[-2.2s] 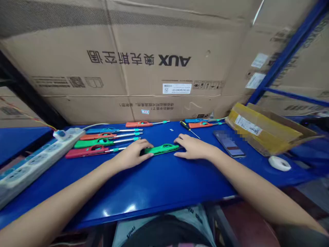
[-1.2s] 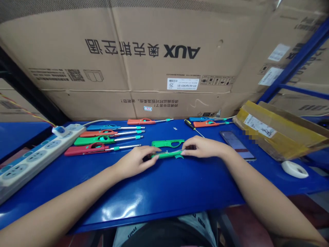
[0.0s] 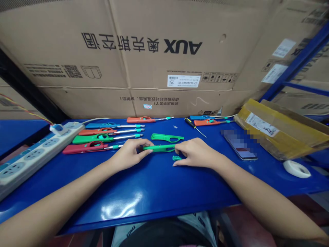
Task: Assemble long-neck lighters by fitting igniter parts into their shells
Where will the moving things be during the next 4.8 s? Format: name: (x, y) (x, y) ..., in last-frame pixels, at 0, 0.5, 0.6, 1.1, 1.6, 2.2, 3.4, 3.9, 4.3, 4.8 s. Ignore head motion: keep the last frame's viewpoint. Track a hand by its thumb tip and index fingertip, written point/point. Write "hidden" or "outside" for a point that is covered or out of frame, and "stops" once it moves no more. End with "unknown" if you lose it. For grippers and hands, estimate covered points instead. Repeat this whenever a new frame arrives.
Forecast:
green lighter shell base half: (160, 148) (165, 157) (165, 158) (163, 157) (166, 159) (169, 165) stops
small teal trigger piece: (177, 158) (184, 143) hidden hidden hidden hidden hidden (179, 140) stops
left hand: (153, 150)/(154, 148) (155, 161)/(159, 161) (156, 163)/(159, 162) (160, 162)/(165, 155) (159, 164)/(166, 149) (160, 172)/(167, 158) (160, 137)/(163, 132) (156, 151)/(157, 151) (157, 151)/(158, 149) (157, 152)/(158, 147)
right hand: (174, 164)/(182, 157) (185, 145)/(185, 143) (183, 143)/(183, 140) (169, 155)/(171, 154) (174, 146)/(174, 148) (187, 145)/(187, 143) (184, 137)/(183, 137) (182, 141)/(179, 140) (171, 147)/(170, 146) (172, 146)/(173, 146)

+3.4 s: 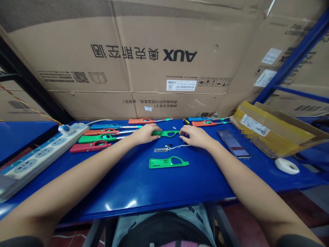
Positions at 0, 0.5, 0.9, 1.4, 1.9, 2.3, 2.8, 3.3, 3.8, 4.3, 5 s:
igniter assembly with gas tank, wires and metal neck: (177, 147) (175, 145) (173, 147) (173, 147) (178, 145) (177, 142) (177, 144) (173, 145) (172, 149) (171, 153) (168, 159)
left hand: (160, 137)/(162, 132) (156, 150)/(157, 149) (157, 149)/(158, 148) (157, 151)/(158, 146) (157, 149)/(161, 148) (156, 148)/(160, 147) (156, 146)/(160, 145) (156, 144)/(158, 143) (157, 145)/(160, 144) (158, 150)/(162, 149) (158, 167)/(160, 163)
right hand: (182, 137)/(181, 136) (181, 141)/(177, 140) (170, 146)/(169, 145) (171, 144)/(171, 145) (191, 143)/(193, 143) (187, 143)/(190, 146) (186, 143)/(188, 145) (180, 144)/(178, 140) (170, 152)/(167, 150) (167, 157)/(166, 155) (165, 163)/(164, 163)

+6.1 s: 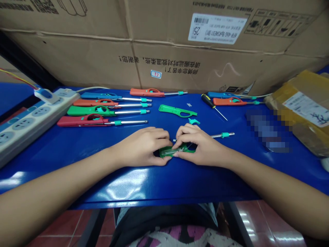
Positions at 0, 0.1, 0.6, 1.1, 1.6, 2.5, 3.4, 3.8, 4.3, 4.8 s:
igniter assembly with gas tank, wires and metal neck: (180, 148) (180, 148) (183, 142) (184, 139) (185, 138) (184, 139) (184, 142) (182, 145) stops
left hand: (170, 155)/(171, 150) (170, 156)/(172, 150) (171, 150)/(175, 144) (169, 149)/(175, 143) (174, 150)/(175, 143) (173, 137)/(176, 134) (175, 145)/(183, 142) (177, 155)/(180, 137) (173, 153)/(180, 138) (173, 153)/(180, 138)
right hand: (174, 154)/(175, 152) (174, 156)/(176, 153) (182, 144)/(180, 141) (185, 140)/(184, 135) (180, 138)/(177, 134) (191, 148)/(190, 140) (188, 144)/(186, 139) (183, 144)/(183, 145) (184, 146)/(180, 148) (185, 147)/(178, 148)

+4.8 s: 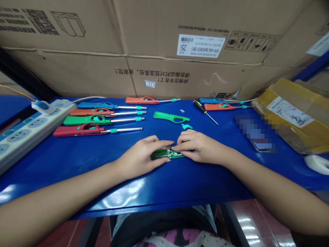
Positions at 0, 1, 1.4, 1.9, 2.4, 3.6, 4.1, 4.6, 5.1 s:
green lighter shell base half: (171, 154) (174, 153) (173, 151) (170, 147) (168, 145) (168, 143) (168, 143) (168, 143) (169, 145)
igniter assembly with gas tank, wires and metal neck: (175, 152) (180, 151) (178, 150) (180, 148) (180, 145) (179, 140) stops
left hand: (167, 158)/(174, 143) (167, 157)/(178, 142) (167, 156)/(178, 141) (164, 152)/(175, 139) (162, 148)/(171, 137) (160, 147)/(167, 136) (160, 147)/(168, 136) (160, 147)/(168, 137) (174, 148)/(177, 140)
right hand: (178, 152)/(172, 153) (184, 156)/(180, 153) (181, 167)/(175, 150) (188, 149)/(188, 149) (195, 147)/(189, 145) (191, 139)/(185, 141) (182, 143)/(187, 142) (185, 139)/(183, 144) (185, 140)/(182, 143)

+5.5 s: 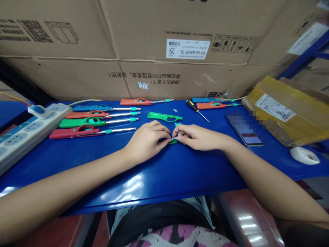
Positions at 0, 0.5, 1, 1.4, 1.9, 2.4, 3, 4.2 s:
igniter assembly with gas tank, wires and metal neck: (173, 139) (173, 139) (174, 139) (173, 139) (173, 140) (174, 139) (173, 140) (168, 145)
left hand: (171, 139)/(171, 141) (171, 139)/(171, 141) (170, 141)/(173, 138) (169, 141)/(173, 135) (170, 142)/(174, 137) (170, 143)/(174, 141) (171, 144)/(176, 143) (159, 147)/(160, 147)
right hand: (177, 138)/(174, 140) (177, 139)/(174, 140) (181, 139)/(177, 141) (180, 137)/(175, 140) (179, 139)/(174, 141) (180, 139)/(174, 142) (175, 140)/(176, 141) (168, 149)/(167, 145)

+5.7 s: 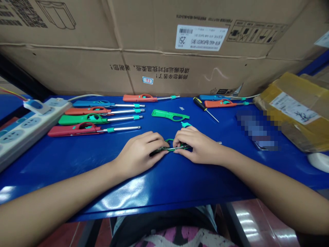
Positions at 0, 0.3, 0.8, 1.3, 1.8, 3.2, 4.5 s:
left hand: (167, 151)/(169, 148) (168, 152)/(170, 141) stops
right hand: (176, 151)/(176, 150) (177, 150)/(178, 152) (178, 145)/(176, 141) (175, 151)/(173, 143) (175, 149)/(173, 142) (176, 149)/(172, 142) (182, 146)/(172, 141)

